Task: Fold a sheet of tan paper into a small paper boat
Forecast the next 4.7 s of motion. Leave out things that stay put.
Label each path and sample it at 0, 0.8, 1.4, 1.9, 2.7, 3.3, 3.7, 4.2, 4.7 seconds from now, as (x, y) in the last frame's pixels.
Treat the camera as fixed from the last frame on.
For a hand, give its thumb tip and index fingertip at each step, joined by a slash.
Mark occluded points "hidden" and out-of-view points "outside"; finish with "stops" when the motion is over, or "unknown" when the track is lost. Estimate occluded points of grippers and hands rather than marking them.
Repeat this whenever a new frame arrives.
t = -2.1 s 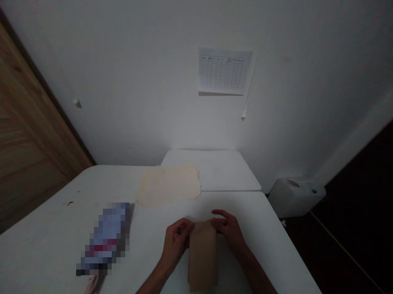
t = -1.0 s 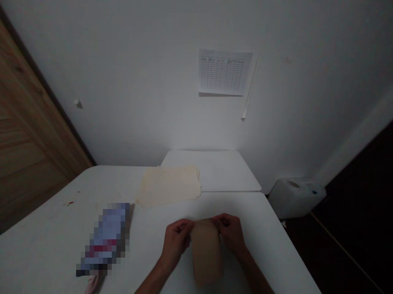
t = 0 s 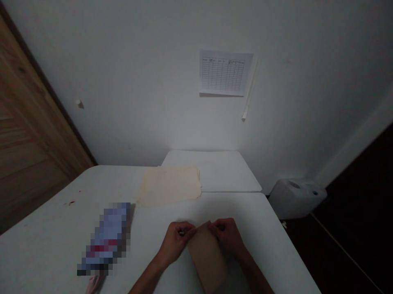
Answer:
tan paper sheet being folded: (207, 256) (204, 249) (202, 245) (199, 241) (196, 237) (195, 235) (201, 250) stops
left hand: (198, 228)/(197, 236) (193, 224)/(193, 230) (191, 222)/(191, 228) (188, 219)/(189, 223) (185, 217)/(186, 220) (183, 216)/(184, 218) (191, 224)/(192, 228) (195, 235)/(200, 231) (192, 235)/(196, 228)
right hand: (208, 224)/(208, 233) (208, 227)/(208, 236) (208, 229)/(209, 238) (208, 231)/(209, 238) (209, 231)/(211, 237) (210, 233)/(211, 239) (206, 227)/(203, 224) (206, 228)/(201, 222) (206, 227)/(205, 220)

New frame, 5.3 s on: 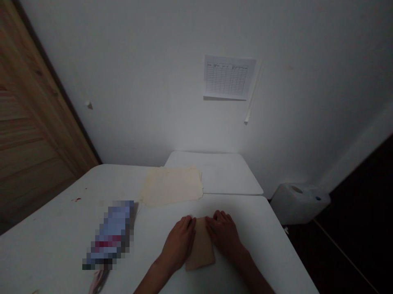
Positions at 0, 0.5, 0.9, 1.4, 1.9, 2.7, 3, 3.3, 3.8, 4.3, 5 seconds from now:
tan paper sheet being folded: (201, 244) (201, 244) (201, 243) (201, 243) (201, 241) (201, 241) (202, 243) (201, 254) (210, 224) (207, 231) (204, 232)
left hand: (193, 231)/(197, 221) (193, 232)/(198, 220) (195, 234)/(198, 221) (197, 243)/(199, 221) (199, 259)/(198, 226) (194, 238)/(196, 223) (194, 239)/(201, 222) (195, 237)/(205, 229) (207, 239)/(212, 236) (191, 256)/(204, 255) (188, 265)/(207, 260)
right hand: (209, 223)/(206, 219) (209, 236)/(206, 219) (210, 242)/(206, 227) (212, 264)/(207, 226) (214, 264)/(207, 217) (213, 258)/(207, 216) (209, 212)/(210, 222) (207, 223)/(207, 224) (215, 215)/(216, 207) (229, 236)/(232, 221) (212, 240)/(204, 230)

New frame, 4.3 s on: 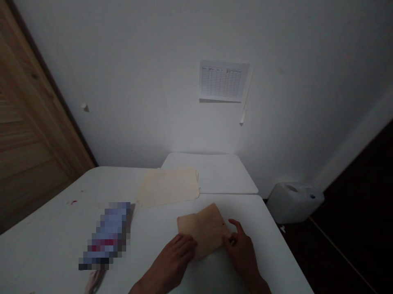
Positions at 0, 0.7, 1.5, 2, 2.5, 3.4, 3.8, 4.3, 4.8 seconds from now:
left hand: (187, 256)/(200, 254) (184, 264)/(202, 259) (182, 252)/(191, 252) (192, 236)/(195, 236) (197, 227)/(196, 230) (197, 226)/(198, 229) (197, 227)/(198, 227) (197, 229)/(200, 228) (198, 233)/(201, 234)
right hand: (224, 235)/(228, 220) (208, 239)/(200, 230) (211, 257)/(202, 230) (211, 258)/(204, 229) (211, 255)/(205, 227) (211, 256)/(203, 233) (210, 257)/(203, 234) (207, 250)/(203, 233) (205, 253)/(201, 232)

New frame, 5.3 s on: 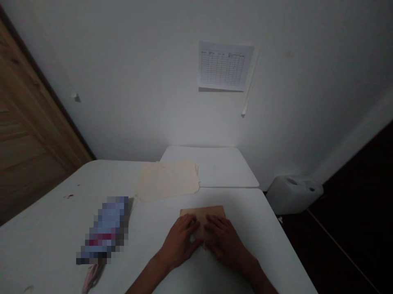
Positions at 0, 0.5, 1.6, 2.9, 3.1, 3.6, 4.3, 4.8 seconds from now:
left hand: (200, 240)/(201, 226) (201, 244)/(202, 226) (197, 237)/(202, 225) (193, 246)/(203, 242) (188, 239)/(197, 235) (179, 231)/(186, 226) (185, 232)/(192, 221) (185, 223)/(184, 214)
right hand: (209, 245)/(204, 229) (212, 240)/(205, 227) (206, 242)/(202, 224) (204, 250)/(202, 221) stops

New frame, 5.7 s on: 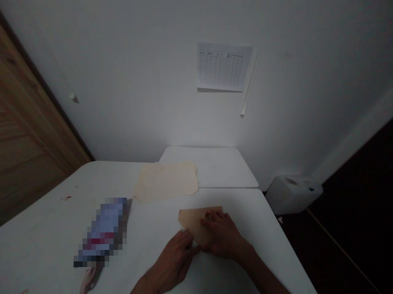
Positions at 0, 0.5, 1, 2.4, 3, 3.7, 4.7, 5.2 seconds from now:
tan paper sheet being folded: (198, 225) (198, 225) (198, 225) (208, 228) (210, 226) (208, 225) (208, 224) (203, 224)
left hand: (191, 256)/(205, 250) (191, 256)/(205, 250) (181, 235)/(189, 230) (201, 247)/(202, 228) (206, 246)/(207, 250) (209, 245)/(214, 236) (212, 245)/(211, 233) (202, 245)/(205, 248)
right hand: (201, 252)/(201, 223) (202, 251)/(200, 223) (206, 252)/(200, 223) (224, 224)/(222, 209) (231, 228)/(226, 216) (229, 240)/(223, 243) (229, 243)/(224, 247) (214, 227)/(212, 225)

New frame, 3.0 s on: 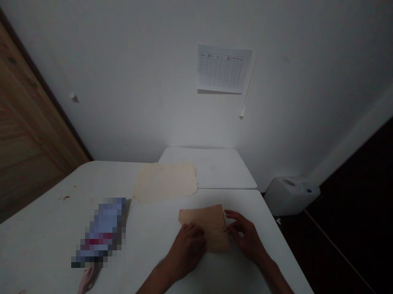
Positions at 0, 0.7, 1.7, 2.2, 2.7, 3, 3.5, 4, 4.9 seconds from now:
tan paper sheet being folded: (208, 227) (207, 226) (207, 225) (202, 224) (199, 223) (199, 223) (198, 222) stops
left hand: (204, 247)/(205, 250) (208, 245)/(212, 237) (211, 246)/(210, 233) (201, 246)/(204, 249) (202, 247)/(202, 252) (202, 245)/(204, 251) (204, 245)/(203, 252) (204, 247)/(204, 252) (202, 246)/(206, 245)
right hand: (229, 228)/(224, 217) (227, 240)/(222, 243) (227, 244)/(222, 247) (213, 227)/(211, 225) (207, 223)/(204, 219) (206, 221)/(204, 215) (206, 222)/(204, 216) (206, 222)/(204, 215) (207, 221)/(204, 213)

